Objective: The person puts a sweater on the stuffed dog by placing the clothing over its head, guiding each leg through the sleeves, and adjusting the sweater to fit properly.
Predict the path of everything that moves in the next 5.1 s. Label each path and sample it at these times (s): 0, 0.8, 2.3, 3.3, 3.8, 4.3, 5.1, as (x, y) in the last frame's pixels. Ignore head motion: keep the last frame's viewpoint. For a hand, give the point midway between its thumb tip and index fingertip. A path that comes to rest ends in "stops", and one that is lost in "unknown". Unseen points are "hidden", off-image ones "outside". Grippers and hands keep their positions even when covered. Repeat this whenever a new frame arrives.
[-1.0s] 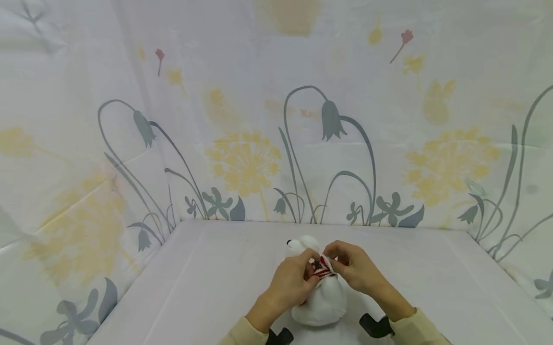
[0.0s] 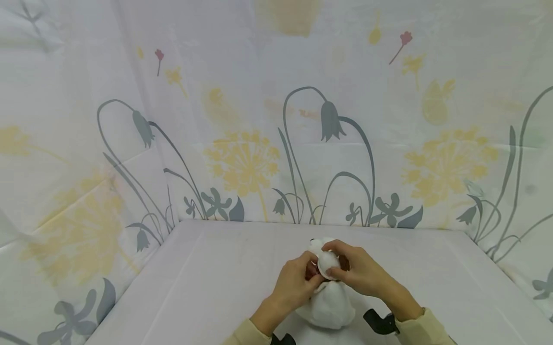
white stuffed dog: (328, 287) (326, 288) (316, 255) (310, 251) (307, 246) stops
red and white striped sweater: (321, 274) (316, 272) (315, 254) (312, 256) (307, 247) (308, 248) (309, 256)
left hand: (323, 269) (320, 260) (299, 256) (306, 265) (304, 256) (303, 257) (301, 275)
right hand: (326, 260) (326, 255) (323, 256) (319, 258) (320, 257) (319, 257) (325, 274)

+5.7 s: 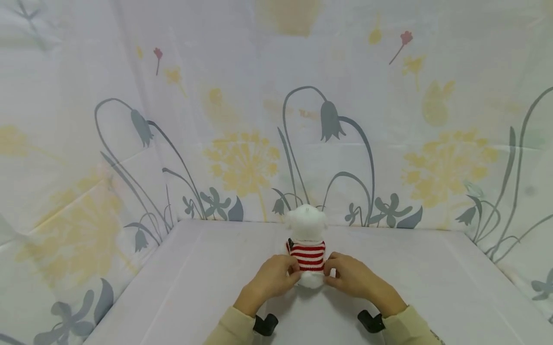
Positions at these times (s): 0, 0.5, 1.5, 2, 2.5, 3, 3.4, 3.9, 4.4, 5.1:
red and white striped sweater: (308, 256) (307, 255) (308, 251) (308, 253) (308, 252) (310, 253) (306, 253) (318, 260) (314, 267) (303, 258)
left hand: (301, 274) (300, 241) (299, 235) (304, 253) (302, 249) (305, 252) (300, 244) (320, 231) (316, 232) (309, 237)
right hand: (326, 277) (319, 245) (319, 236) (319, 249) (326, 249) (325, 252) (337, 252) (329, 224) (334, 234) (340, 226)

